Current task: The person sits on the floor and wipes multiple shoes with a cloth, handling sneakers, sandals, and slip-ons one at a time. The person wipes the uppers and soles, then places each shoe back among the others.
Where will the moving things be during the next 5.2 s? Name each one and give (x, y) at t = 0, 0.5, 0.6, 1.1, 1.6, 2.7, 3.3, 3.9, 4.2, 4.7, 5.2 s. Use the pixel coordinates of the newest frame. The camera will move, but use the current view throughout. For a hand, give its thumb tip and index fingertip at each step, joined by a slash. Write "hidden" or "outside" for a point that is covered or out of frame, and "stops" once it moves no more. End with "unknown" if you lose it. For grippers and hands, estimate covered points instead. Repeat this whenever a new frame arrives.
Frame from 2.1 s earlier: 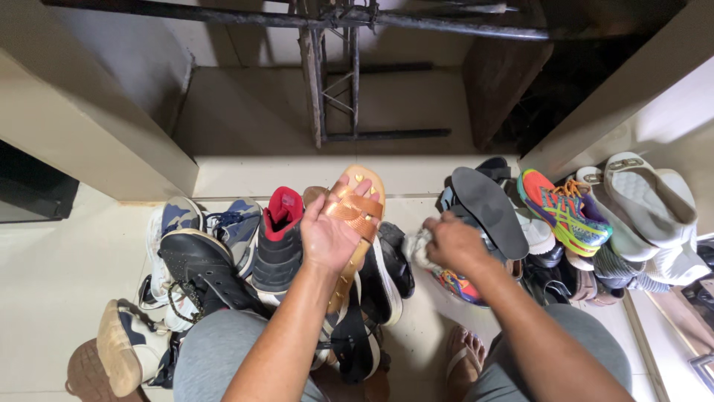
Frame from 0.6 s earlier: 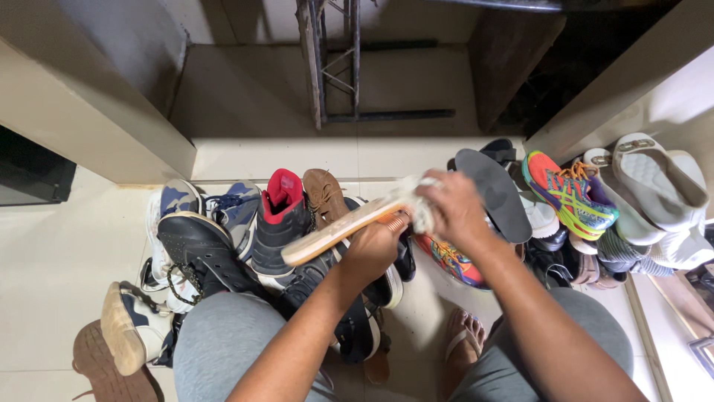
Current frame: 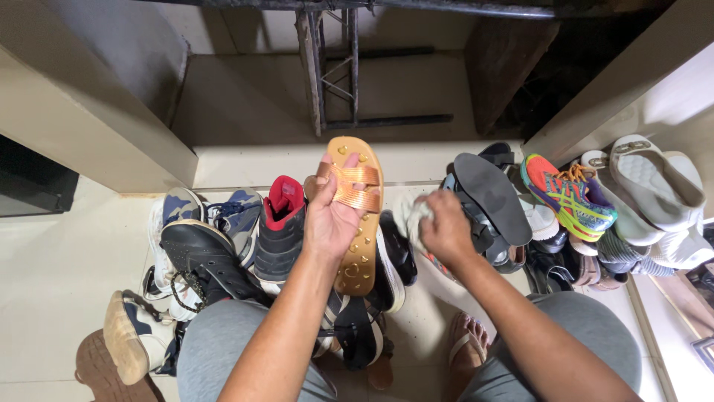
tan sandal with copper straps: (355, 214) (377, 243) (371, 249) (450, 212) (404, 225) (445, 214) (478, 223) stops
off-white wiping cloth: (415, 221) (413, 208) (403, 211) (390, 219) (421, 238) (442, 253) (411, 275) (404, 268) (411, 254) (434, 243) (448, 206)
black lace wedge shoe with cream sole: (398, 248) (398, 248) (398, 248) (398, 248) (398, 248) (398, 248) (398, 248) (381, 216) (375, 220) (423, 180) (479, 194)
left hand: (326, 177)/(330, 157) (385, 217)/(393, 208) (375, 213)/(381, 198) (383, 210)/(401, 192) (365, 195)/(396, 183) (368, 220)/(369, 213) (354, 210)/(358, 208) (369, 215)/(372, 212) (370, 223)/(371, 216) (348, 189)/(381, 194) (387, 211)/(386, 212)
right hand: (425, 220)/(418, 201) (421, 201)/(420, 188) (415, 207)/(418, 198) (389, 238)/(395, 211) (425, 251)/(419, 198) (435, 241)/(439, 225) (396, 256)/(403, 255) (395, 255)/(395, 246) (408, 236)/(411, 232) (438, 216)/(432, 211) (454, 192)/(461, 183)

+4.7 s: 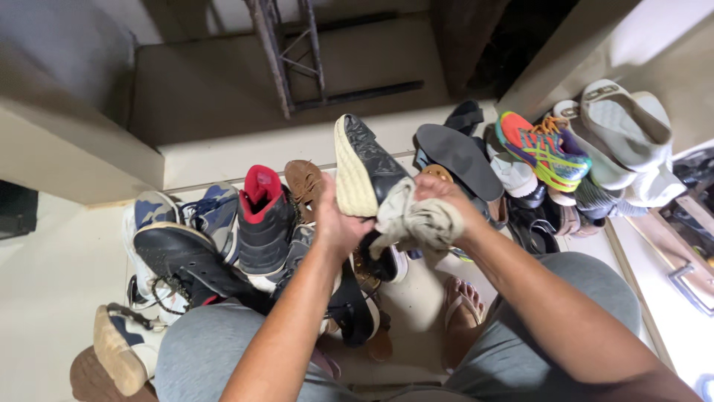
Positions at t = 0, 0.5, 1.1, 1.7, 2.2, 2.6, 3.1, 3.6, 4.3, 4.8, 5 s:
off-white wiping cloth: (415, 221) (425, 181) (383, 191) (381, 205) (381, 198) (373, 213) (376, 205) (441, 122) (404, 178) (402, 180) (384, 195)
black lace wedge shoe with cream sole: (366, 168) (413, 180) (422, 171) (414, 163) (419, 161) (381, 174) (390, 175) (467, 167) (405, 160) (393, 170) (369, 177)
left hand: (321, 176)/(357, 177) (364, 194)/(364, 195) (372, 204)/(364, 198) (380, 207)/(374, 198) (383, 206)/(380, 198) (354, 202)/(357, 198) (361, 203)/(362, 198) (378, 198)/(394, 205) (342, 190)/(367, 192) (345, 199)/(371, 197) (333, 201)/(356, 191)
right hand: (416, 193)/(410, 188) (430, 167)/(436, 156) (387, 205)/(390, 186) (394, 205)/(391, 186) (394, 195)/(394, 174) (378, 217)/(376, 197) (386, 206)/(384, 186) (446, 128)/(458, 107) (402, 177)/(402, 159) (403, 181)/(401, 166) (389, 195)/(390, 174)

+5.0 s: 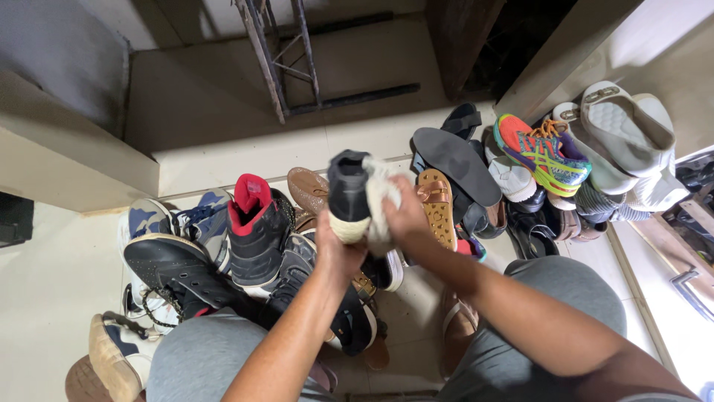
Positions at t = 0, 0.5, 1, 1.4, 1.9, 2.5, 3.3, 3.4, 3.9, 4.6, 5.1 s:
off-white wiping cloth: (380, 201) (365, 189) (368, 196) (386, 182) (400, 169) (434, 141) (405, 242) (404, 231) (449, 219) (510, 205) (421, 271)
black lace wedge shoe with cream sole: (350, 195) (335, 194) (318, 182) (346, 180) (384, 204) (426, 219) (341, 175) (352, 177) (401, 174) (487, 162) (486, 170)
black lace wedge shoe with cream sole: (411, 251) (411, 251) (411, 251) (411, 251) (411, 251) (411, 251) (411, 251) (411, 251) (411, 251) (411, 251) (388, 221)
left hand: (328, 207)/(352, 197) (335, 194)/(365, 187) (343, 184)/(358, 185) (373, 201)/(363, 189) (390, 218)/(386, 209) (415, 245)/(421, 237) (333, 188)/(338, 187) (352, 192)/(349, 194) (396, 216)/(369, 205) (377, 212)/(357, 206) (373, 217)/(356, 209)
right hand: (385, 201)/(386, 180) (373, 203)/(377, 176) (374, 213)/(373, 188) (388, 192)/(389, 167) (397, 173)/(406, 148) (435, 141)/(432, 133) (408, 228)/(399, 189) (408, 230)/(405, 181) (449, 201)/(449, 196) (491, 193)/(522, 161) (407, 256)/(408, 242)

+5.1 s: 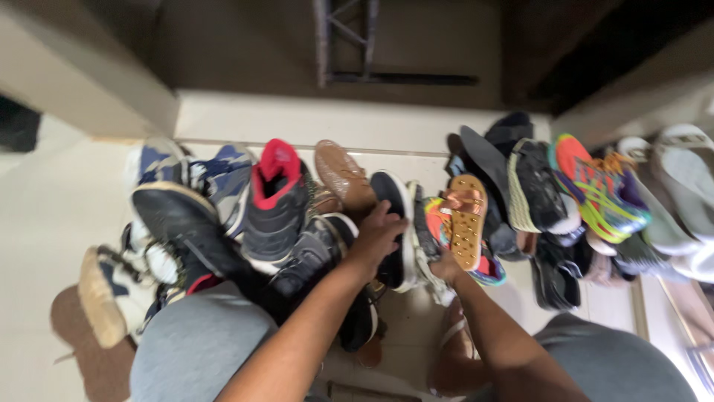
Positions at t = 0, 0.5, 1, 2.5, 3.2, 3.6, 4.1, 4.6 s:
off-white wiping cloth: (434, 279) (456, 239) (451, 243) (510, 150) (448, 217) (418, 202) (393, 222) (423, 202)
black lace wedge shoe with cream sole: (422, 229) (408, 238) (365, 240) hidden (484, 269) (492, 286) (419, 257) (495, 288)
left hand: (406, 220)/(386, 203) (399, 217)/(387, 206) (403, 201)/(404, 196) (411, 229)/(435, 231) (396, 203)/(400, 205) (419, 227)/(415, 231) (358, 194)/(394, 194) (376, 196)/(410, 202)
right hand: (423, 260)/(427, 245) (458, 216)/(456, 222) (458, 225)/(450, 213) (517, 163)/(537, 142) (459, 231)/(455, 203) (437, 209)/(437, 186) (402, 251)/(390, 238) (424, 236)/(434, 199)

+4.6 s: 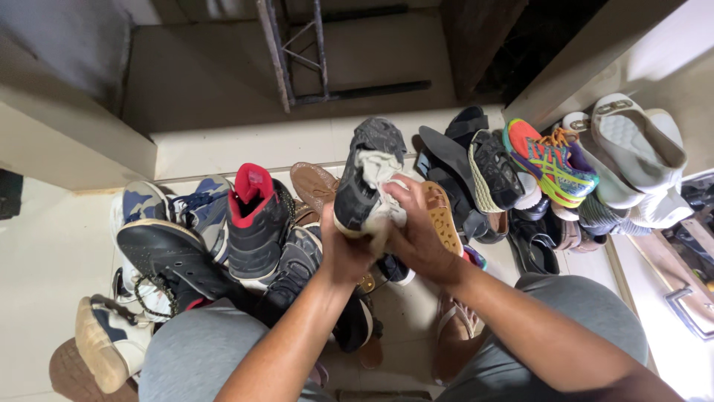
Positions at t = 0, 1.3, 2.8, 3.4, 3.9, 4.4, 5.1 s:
off-white wiping cloth: (383, 190) (431, 162) (370, 215) (377, 210) (379, 215) (415, 166) (437, 227)
black lace wedge shoe with cream sole: (367, 176) (403, 199) (373, 187) (365, 176) (321, 166) (382, 196) (356, 164)
left hand: (342, 192)/(372, 192) (365, 207)/(392, 220) (354, 209)/(354, 191) (388, 218)/(395, 218) (315, 182)/(340, 176) (365, 219)/(391, 213) (347, 189)/(365, 192)
right hand: (390, 219)/(391, 184) (442, 171)/(438, 150) (377, 237)/(371, 211) (388, 215)/(375, 186) (381, 228)/(381, 213) (415, 175)/(415, 163) (437, 229)/(410, 175)

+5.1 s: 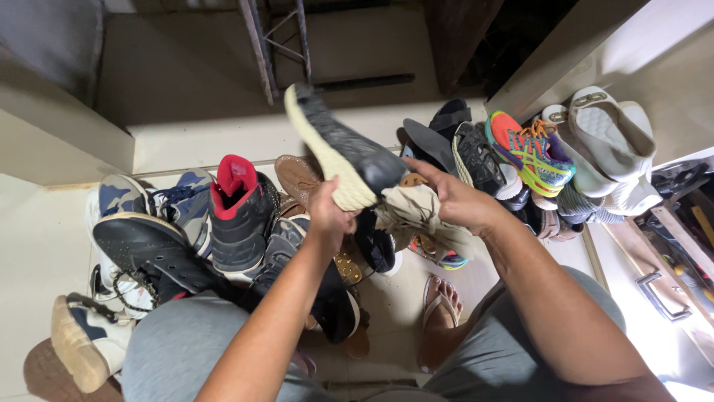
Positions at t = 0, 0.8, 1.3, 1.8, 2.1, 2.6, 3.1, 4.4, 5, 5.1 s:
off-white wiping cloth: (424, 216) (505, 185) (398, 249) (383, 266) (398, 218) (440, 181) (432, 204) (369, 184) (379, 165) (390, 152)
black lace wedge shoe with cream sole: (344, 151) (509, 139) (499, 141) stops
black slip-on sneaker with white sole: (377, 243) (377, 243) (377, 243) (300, 218) (273, 240) (363, 184) (362, 195) (435, 154) (415, 159) (421, 165)
left hand: (333, 179)/(352, 182) (367, 198)/(343, 191) (361, 201)/(339, 196) (353, 198)/(336, 193) (352, 195)/(344, 191) (340, 185)/(389, 205) (335, 187)/(390, 184) (349, 213)/(356, 214) (333, 200)/(365, 195) (338, 206)/(372, 201)
right hand: (424, 218)/(397, 164) (507, 172)/(526, 146) (392, 243)/(385, 218) (381, 259)/(378, 246) (401, 214)/(398, 198) (444, 161)/(438, 145) (423, 189)/(414, 177) (379, 190)/(381, 173) (382, 185)/(382, 165) (407, 171)/(403, 144)

